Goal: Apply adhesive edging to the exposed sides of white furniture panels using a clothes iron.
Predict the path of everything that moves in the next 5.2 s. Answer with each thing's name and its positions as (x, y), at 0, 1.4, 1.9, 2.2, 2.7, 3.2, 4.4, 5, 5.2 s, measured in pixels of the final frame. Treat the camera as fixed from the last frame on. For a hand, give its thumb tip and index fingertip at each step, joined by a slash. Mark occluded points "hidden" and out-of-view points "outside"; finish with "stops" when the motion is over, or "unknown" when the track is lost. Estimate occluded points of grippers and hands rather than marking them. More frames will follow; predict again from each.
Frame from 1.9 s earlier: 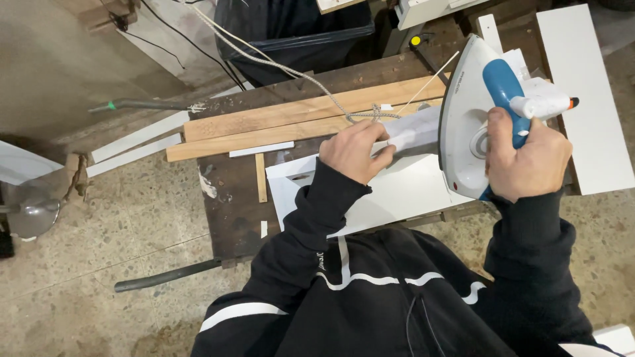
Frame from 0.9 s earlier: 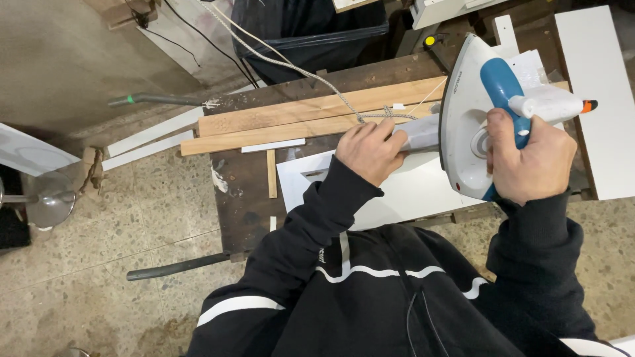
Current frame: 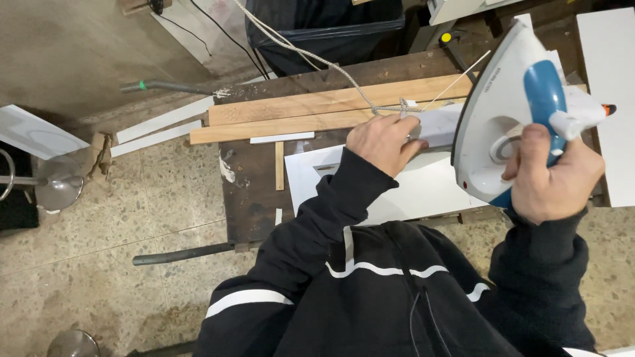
blue and white clothes iron: (514, 114) (457, 163) (451, 158) (457, 161) (473, 162) stops
white furniture panel with edging: (446, 132) (491, 133) (483, 133) (458, 135) (432, 141) (416, 149) (384, 161) (394, 161) (395, 160)
white protective paper sheet: (444, 124) (514, 117) (509, 120) (477, 123) (433, 134) (416, 149) (391, 152) stops
left hand: (424, 146)/(410, 129) (422, 142)/(412, 131) (417, 147)/(408, 135) (387, 148)/(379, 139) (342, 155)/(334, 146) (327, 177)/(309, 146) (300, 185)/(300, 167) (304, 173)/(303, 167) (302, 174)/(303, 168)
right hand: (525, 125)/(517, 147) (446, 177)/(458, 169) (437, 162)/(441, 148) (443, 158)/(448, 136) (500, 159)/(520, 135) (388, 165)/(385, 131) (367, 167)/(365, 142) (363, 164)/(360, 144) (363, 166)/(354, 151)

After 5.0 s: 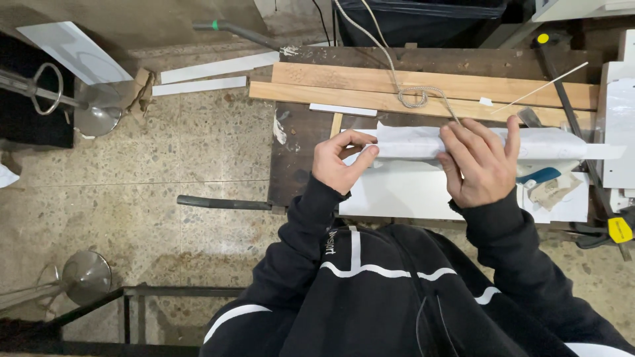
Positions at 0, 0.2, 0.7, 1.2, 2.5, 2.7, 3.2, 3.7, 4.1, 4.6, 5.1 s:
blue and white clothes iron: (536, 177) (536, 177) (536, 177) (536, 177) (536, 177) (536, 177) (536, 177) (536, 177) (536, 177) (585, 173) outside
white furniture panel with edging: (481, 153) (484, 152) (484, 149) (486, 148) (495, 150) (494, 150) (495, 151) (484, 152) (478, 146) (476, 146) (476, 126)
white protective paper sheet: (480, 145) (482, 143) (481, 142) (482, 141) (491, 148) (490, 149) (492, 148) (482, 152) (478, 146) (476, 146) (471, 129)
left hand: (374, 148)/(373, 142) (372, 148)/(372, 142) (371, 147)/(373, 141) (370, 146)/(371, 142) (393, 159)/(394, 128) (393, 159)/(393, 142) (399, 162)/(399, 144) (395, 160)/(398, 145) (392, 157)/(392, 140) (393, 153)/(393, 136) (396, 139)/(397, 122)
right hand: (441, 151)/(445, 128) (441, 153)/(438, 134) (425, 153)/(432, 136) (428, 151)/(431, 137) (429, 153)/(435, 138) (430, 155)/(436, 139) (428, 156)/(434, 139) (469, 180)/(492, 172) (500, 182)/(542, 184) (556, 183)/(568, 181) outside

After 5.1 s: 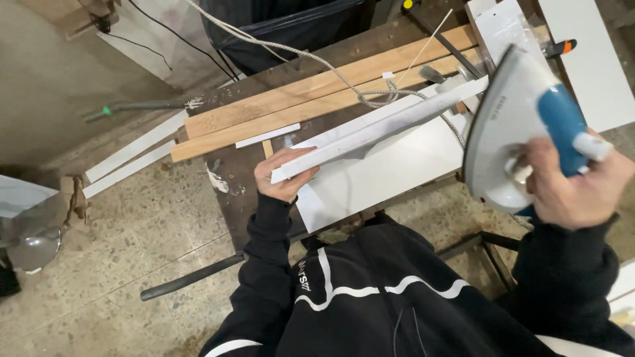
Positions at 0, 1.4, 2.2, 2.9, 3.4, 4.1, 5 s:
blue and white clothes iron: (526, 129) (363, 142) (316, 164) (288, 175) (252, 190) (228, 196) (316, 168)
white furniture panel with edging: (380, 131) (367, 149) (369, 152) (378, 144) (388, 142) (391, 143) (363, 156)
white protective paper sheet: (377, 135) (358, 155) (344, 162) (326, 167) (396, 139) (393, 142) (353, 159)
left hand: (317, 168)/(311, 153) (310, 185)/(304, 175) (314, 186)/(309, 177) (318, 181)/(314, 170) (325, 180)/(319, 172) (327, 180)/(326, 161) (324, 181)/(317, 174)
right hand: (558, 132)/(562, 139) (405, 124)/(433, 140) (363, 146)/(388, 155) (336, 161)/(361, 161) (305, 178)/(333, 172) (283, 187)/(312, 176) (371, 141)/(401, 150)

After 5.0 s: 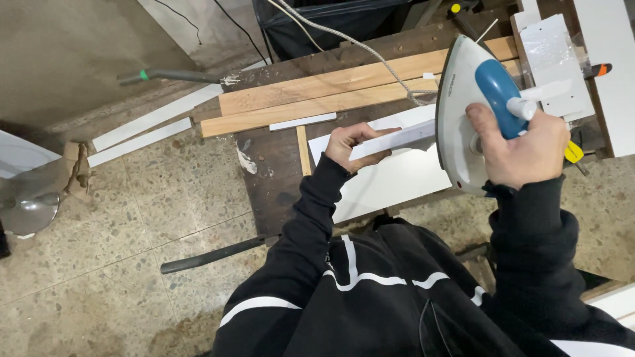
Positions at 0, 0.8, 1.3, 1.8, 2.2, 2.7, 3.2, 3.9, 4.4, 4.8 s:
blue and white clothes iron: (483, 111) (508, 101) (419, 118) (416, 116) (420, 119) (420, 113) (418, 112) (398, 119) stops
white furniture panel with edging: (435, 132) (448, 122) (464, 118) (465, 117) (464, 117) (469, 116) (467, 116) (464, 119) (466, 118) (470, 121)
white protective paper sheet: (423, 135) (438, 126) (472, 115) (471, 114) (471, 114) (477, 112) (477, 111) (467, 117) (468, 117) (472, 120)
left hand: (387, 155)/(381, 148) (384, 153)/(379, 143) (385, 153)/(379, 144) (385, 155)/(378, 145) (387, 152)/(380, 142) (389, 153)/(380, 146) (390, 153)/(383, 145) (388, 156)/(387, 131) stops
right hand: (470, 110)/(490, 125) (496, 101)/(511, 110) (406, 129)/(430, 126) (401, 129)/(428, 129) (405, 133)/(431, 127) (403, 123)/(435, 129) (404, 122)/(433, 126) (384, 131)/(413, 134) (377, 134)/(403, 132) (382, 138)/(416, 140)

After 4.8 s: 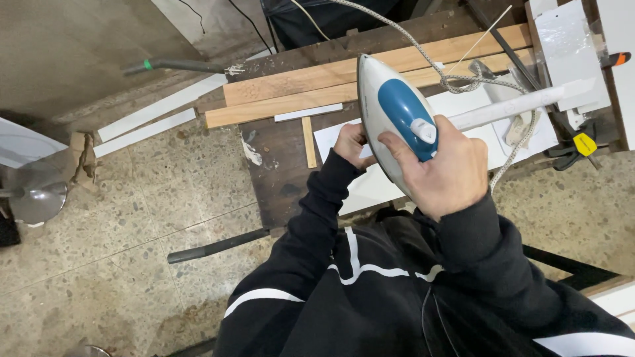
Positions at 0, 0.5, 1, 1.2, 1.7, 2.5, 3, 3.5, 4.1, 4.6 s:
blue and white clothes iron: (397, 120) (485, 100) (395, 119) (397, 118) (537, 88) (488, 101) (459, 103) (437, 111) (522, 99) (472, 112)
white furniture panel with edging: (474, 119) (432, 128) (472, 120) (470, 119) (456, 124) (433, 136) (466, 118) (468, 121) (456, 128) (463, 123)
white protective paper sheet: (476, 118) (424, 131) (474, 119) (473, 118) (451, 127) (426, 139) (404, 140) (494, 111) (448, 131) (415, 141)
left hand: (389, 154)/(389, 134) (389, 152)/(383, 142) (387, 156)/(386, 133) (388, 158)/(387, 135) (386, 157)/(382, 148) (388, 158)/(384, 147) (387, 156)/(382, 145) (387, 158)/(380, 149) (391, 161)/(388, 149) (389, 160)/(386, 148)
right hand: (383, 139)/(417, 141) (471, 109)/(502, 107) (383, 138)/(414, 134) (387, 137)/(420, 135) (534, 88)/(554, 91) (480, 107)/(506, 109) (449, 116)/(471, 111) (428, 125)/(457, 117) (519, 99)/(528, 102) (466, 118)/(487, 118)

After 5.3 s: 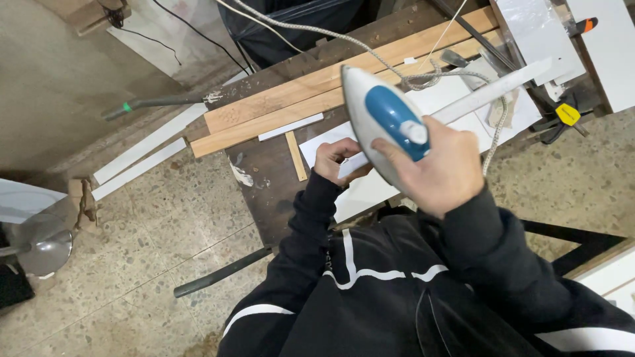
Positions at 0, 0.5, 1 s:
blue and white clothes iron: (385, 124) (468, 106) (416, 118)
white furniture panel with edging: (446, 116) (421, 139) (442, 122)
white protective paper sheet: (449, 114) (413, 143) (465, 107)
right hand: (379, 146)/(403, 133) (461, 112)/(482, 111) (410, 135)/(431, 124)

